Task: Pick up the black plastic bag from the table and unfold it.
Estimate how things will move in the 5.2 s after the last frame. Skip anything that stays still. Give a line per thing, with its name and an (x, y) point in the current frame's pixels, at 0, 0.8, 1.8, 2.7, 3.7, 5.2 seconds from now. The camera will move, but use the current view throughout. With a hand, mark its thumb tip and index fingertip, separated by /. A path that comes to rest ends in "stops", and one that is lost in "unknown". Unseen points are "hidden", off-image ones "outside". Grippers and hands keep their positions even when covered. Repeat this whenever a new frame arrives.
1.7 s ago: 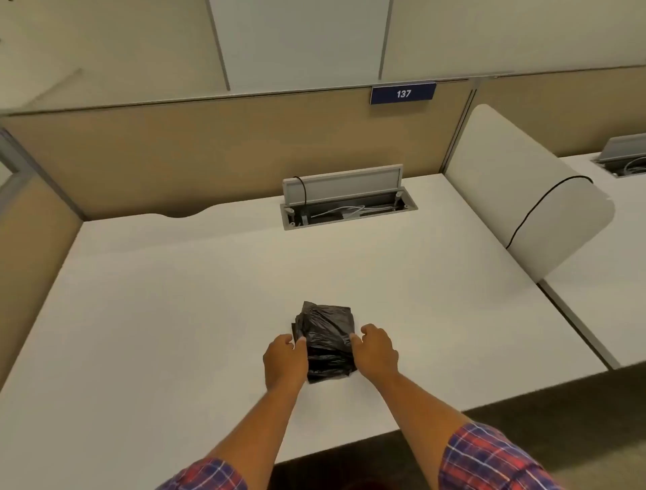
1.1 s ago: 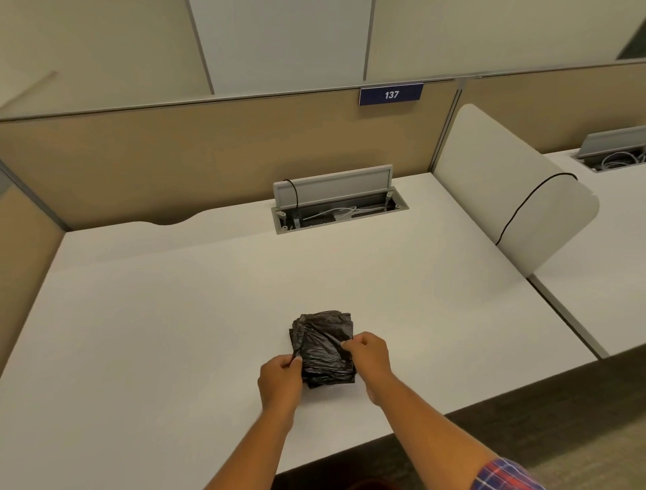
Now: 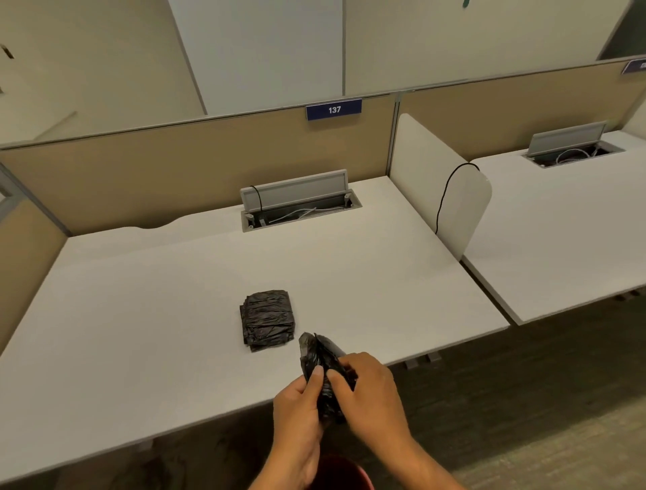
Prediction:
black plastic bag: (325, 376) (336, 429) outside outside outside outside
left hand: (319, 372)/(339, 372) (243, 448)/(263, 450) outside outside (242, 479)/(254, 466) outside
right hand: (331, 369)/(333, 369) (424, 392)/(418, 399) outside outside/(288, 473) (368, 465)/(372, 436) (389, 427)/(389, 436)

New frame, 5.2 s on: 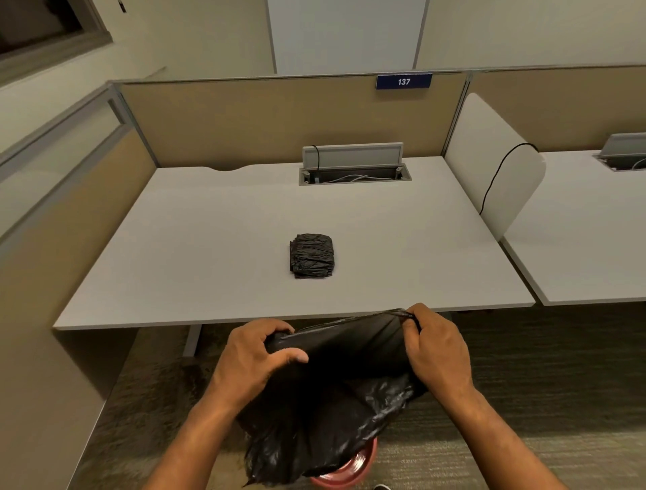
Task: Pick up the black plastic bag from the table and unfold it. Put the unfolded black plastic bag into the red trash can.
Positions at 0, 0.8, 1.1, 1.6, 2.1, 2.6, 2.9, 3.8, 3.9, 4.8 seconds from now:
black plastic bag: (328, 392) (334, 427) (335, 417) (340, 437) (340, 450) (337, 424) (334, 416) (335, 425) (335, 426) (335, 432)
left hand: (296, 347)/(290, 332) (241, 376)/(254, 355) (247, 375)/(255, 353) (272, 423)/(282, 404) (291, 442)/(295, 439) (289, 404)/(293, 404) (295, 394)/(294, 398) (284, 446)/(287, 437) (284, 450)/(290, 440) (303, 477)/(303, 473)
right hand: (409, 317)/(408, 324) (399, 368)/(403, 386) (408, 354)/(404, 372) (403, 399)/(401, 412) (386, 420)/(387, 431) (363, 386)/(366, 393) (360, 382)/(364, 395) (381, 439)/(379, 436) (380, 441)/(379, 437) (382, 458)/(381, 455)

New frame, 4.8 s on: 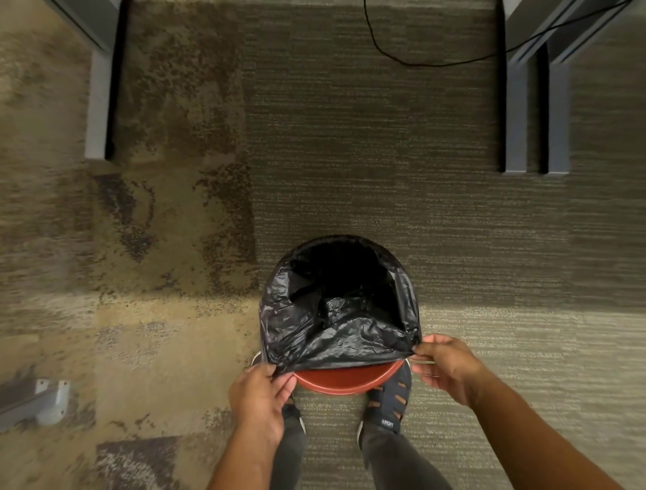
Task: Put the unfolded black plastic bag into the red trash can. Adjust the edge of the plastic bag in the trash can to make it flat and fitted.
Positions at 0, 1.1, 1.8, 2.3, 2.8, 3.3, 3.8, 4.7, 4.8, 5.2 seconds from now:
black plastic bag: (339, 305) (338, 321) (340, 322) (329, 328) (330, 328) (336, 331) (341, 332) stops
red trash can: (339, 317) (339, 317) (339, 317) (339, 317) (339, 317) (339, 317) (338, 331) (334, 328) (334, 329) (337, 333)
left hand: (276, 372)/(277, 366) (329, 404)/(323, 418) (269, 379)/(280, 373) (245, 326)/(255, 324) (256, 300)/(263, 304) (253, 294)/(257, 293) (272, 372)/(279, 356) (263, 354)/(262, 335) (265, 352)/(257, 337) (291, 391)/(280, 390)
right hand: (418, 352)/(416, 347) (404, 383)/(391, 366) (414, 315)/(413, 314) (291, 280)/(286, 277) (294, 251)/(297, 254) (326, 245)/(337, 255) (366, 265)/(369, 270) (292, 337)/(302, 342) (299, 317)/(305, 329) (321, 317)/(328, 314)

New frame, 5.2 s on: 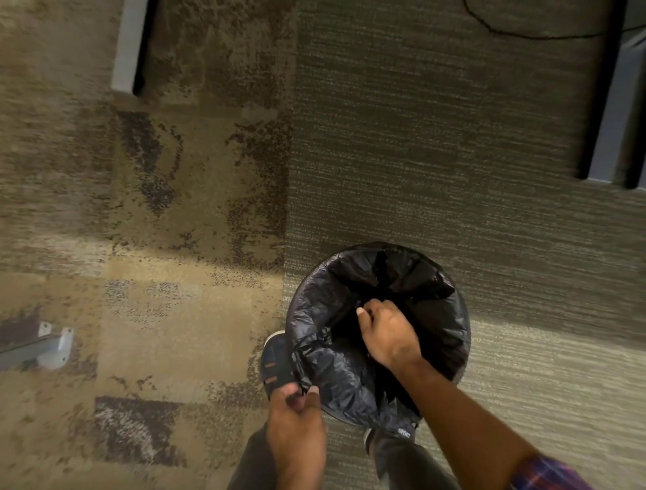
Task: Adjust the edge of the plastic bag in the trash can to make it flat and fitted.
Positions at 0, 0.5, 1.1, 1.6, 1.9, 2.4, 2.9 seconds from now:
black plastic bag: (378, 335) (379, 333) (378, 335) (366, 332) (320, 330) (157, 294) (69, 243)
red trash can: (378, 336) (380, 335) (378, 338) (364, 336) (312, 337) (127, 301) (27, 248)
left hand: (315, 390)/(302, 387) (317, 386)/(318, 376) (317, 390)/(315, 374) (298, 386)/(294, 376) (254, 397)/(257, 383) (118, 368)/(116, 352) (35, 313)/(42, 299)
right hand: (357, 312)/(363, 309) (336, 333)/(348, 323) (355, 308)/(354, 303) (439, 323)/(468, 301) (403, 321)/(415, 306) (223, 246)/(213, 253) (125, 196)/(138, 206)

